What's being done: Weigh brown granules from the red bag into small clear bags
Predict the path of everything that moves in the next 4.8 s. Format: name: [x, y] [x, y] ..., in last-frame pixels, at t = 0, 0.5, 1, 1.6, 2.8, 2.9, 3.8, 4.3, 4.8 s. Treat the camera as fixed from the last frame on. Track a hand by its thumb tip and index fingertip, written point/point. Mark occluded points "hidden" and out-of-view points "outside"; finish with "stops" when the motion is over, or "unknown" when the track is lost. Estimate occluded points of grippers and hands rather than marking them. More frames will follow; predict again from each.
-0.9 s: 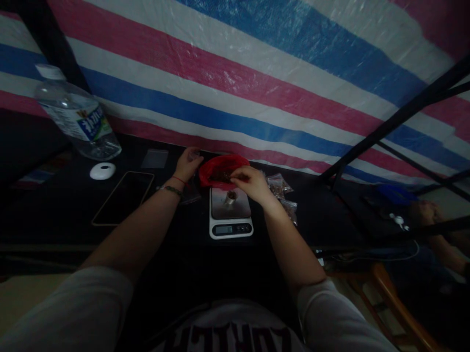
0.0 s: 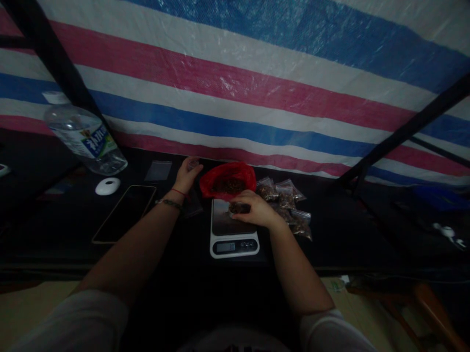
left hand: [202, 166]/[199, 160] [202, 167]/[199, 160] [205, 167]/[200, 160] [206, 170]/[203, 162] [206, 168]/[205, 166] [205, 168]/[204, 165] [203, 167]/[200, 162] [211, 174]/[212, 172] [212, 174]/[212, 172]
right hand: [234, 216]/[230, 202] [234, 212]/[231, 194] [240, 182]/[234, 179] [228, 192]/[222, 190] [227, 193]/[221, 193] [227, 193]/[220, 193] [232, 183]/[232, 184] [242, 200]/[237, 197] [244, 202]/[241, 200]

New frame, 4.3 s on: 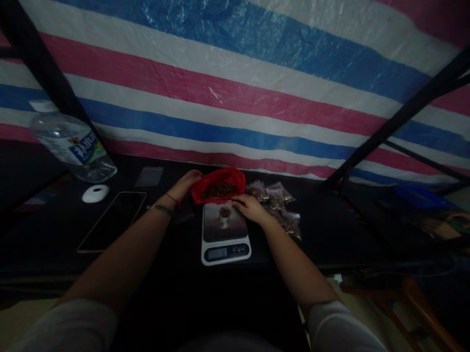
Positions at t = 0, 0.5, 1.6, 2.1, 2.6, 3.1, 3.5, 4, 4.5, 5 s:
red plastic bag of brown granules: [219, 186] [220, 187] [227, 189] [229, 192] [229, 190] [225, 190] stops
small clear lid: hidden hidden hidden hidden [201, 183] [194, 177] [189, 172] stops
left hand: [202, 179]/[203, 177] [203, 179]/[203, 177] [203, 179]/[204, 177] [203, 181]/[204, 180] [210, 193]/[207, 183] [205, 185]/[204, 182] [200, 175]/[196, 169] stops
right hand: [234, 203]/[228, 201] [236, 205]/[233, 203] [247, 195]/[245, 188] [249, 188]/[247, 181] [227, 203]/[223, 203] [230, 197]/[226, 194] [227, 195]/[223, 195] [234, 185]/[230, 185] [252, 183]/[242, 177] [235, 189]/[228, 189]

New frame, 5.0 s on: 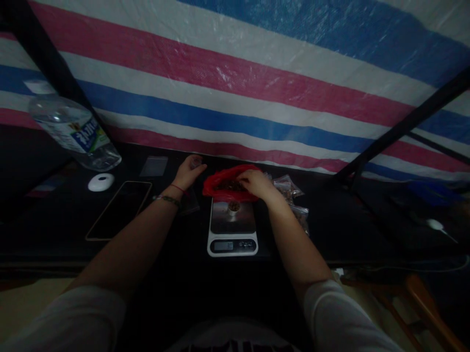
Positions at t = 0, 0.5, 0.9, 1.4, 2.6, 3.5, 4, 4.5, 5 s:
right hand: [241, 181]/[234, 181] [237, 189]/[233, 189] [238, 183]/[233, 182] [234, 197]/[230, 198] [230, 203]/[229, 206] [238, 188]/[235, 184] [238, 187]/[231, 186] [242, 186]/[236, 182] [236, 205]/[230, 207]

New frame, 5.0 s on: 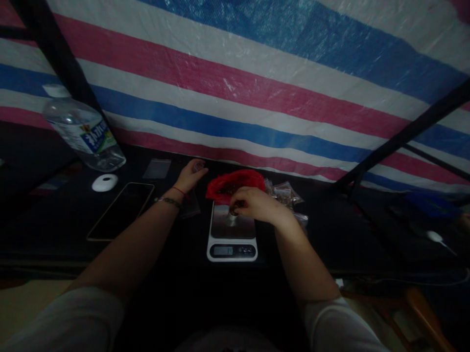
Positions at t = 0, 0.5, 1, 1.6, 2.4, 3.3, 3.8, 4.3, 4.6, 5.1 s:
small clear cup: [233, 214] [233, 214] [233, 214] [236, 209] [250, 184] [251, 177] [257, 175] [238, 189] [232, 206] [234, 207]
small clear lid: [198, 165] [198, 165] [197, 165] [195, 180] [233, 186] [208, 173] [206, 171] [199, 169] stops
left hand: [207, 170]/[204, 163] [207, 170]/[204, 164] [207, 169]/[204, 163] [201, 187]/[203, 183] [233, 187]/[233, 188] [212, 175]/[211, 174] [213, 175]/[211, 168] [203, 170]/[200, 167] stops
right hand: [237, 209]/[231, 211] [238, 209]/[230, 207] [237, 187]/[234, 187] [237, 221]/[229, 199] [249, 189]/[247, 176] [250, 180]/[252, 167] [261, 175]/[265, 165] [243, 194]/[243, 194] [235, 212]/[235, 208] [256, 183]/[248, 173]

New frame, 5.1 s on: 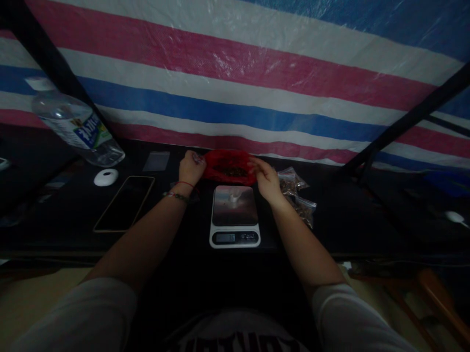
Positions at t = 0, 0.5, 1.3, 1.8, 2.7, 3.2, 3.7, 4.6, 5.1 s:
red plastic bag of brown granules: [229, 166] [229, 166] [229, 166] [229, 166] [228, 166] [232, 169] [237, 177] [238, 174] [233, 178]
small clear lid: [198, 158] [197, 158] [195, 157] [194, 157] [194, 158] [195, 159] [203, 166] [197, 158] [195, 157]
left hand: [203, 160]/[198, 157] [203, 160]/[199, 158] [201, 160]/[197, 158] [200, 159]/[196, 156] [201, 160]/[197, 158] [202, 164]/[200, 159] [213, 173]/[209, 171] [206, 158]/[203, 158] [207, 159]/[202, 155]
right hand: [256, 169]/[247, 159] [256, 230]/[264, 232] [254, 236]/[264, 239] [254, 238]/[265, 239] [256, 175]/[250, 167] [263, 178]/[257, 180] [258, 186]/[252, 188] [233, 204]/[225, 190] [247, 173]/[239, 171]

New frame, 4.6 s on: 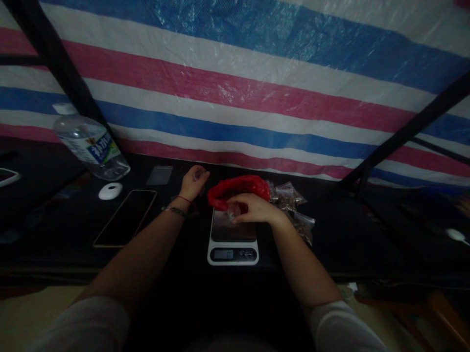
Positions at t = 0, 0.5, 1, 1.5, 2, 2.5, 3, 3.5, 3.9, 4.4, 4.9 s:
right hand: [233, 220]/[226, 205] [246, 189]/[239, 187] [236, 196]/[233, 193] [238, 198]/[230, 194] [236, 195]/[233, 191] [237, 198]/[229, 193] [236, 196]/[229, 195] [237, 195]/[232, 193] [237, 199]/[231, 196] [240, 197]/[232, 195] [241, 195]/[235, 193]

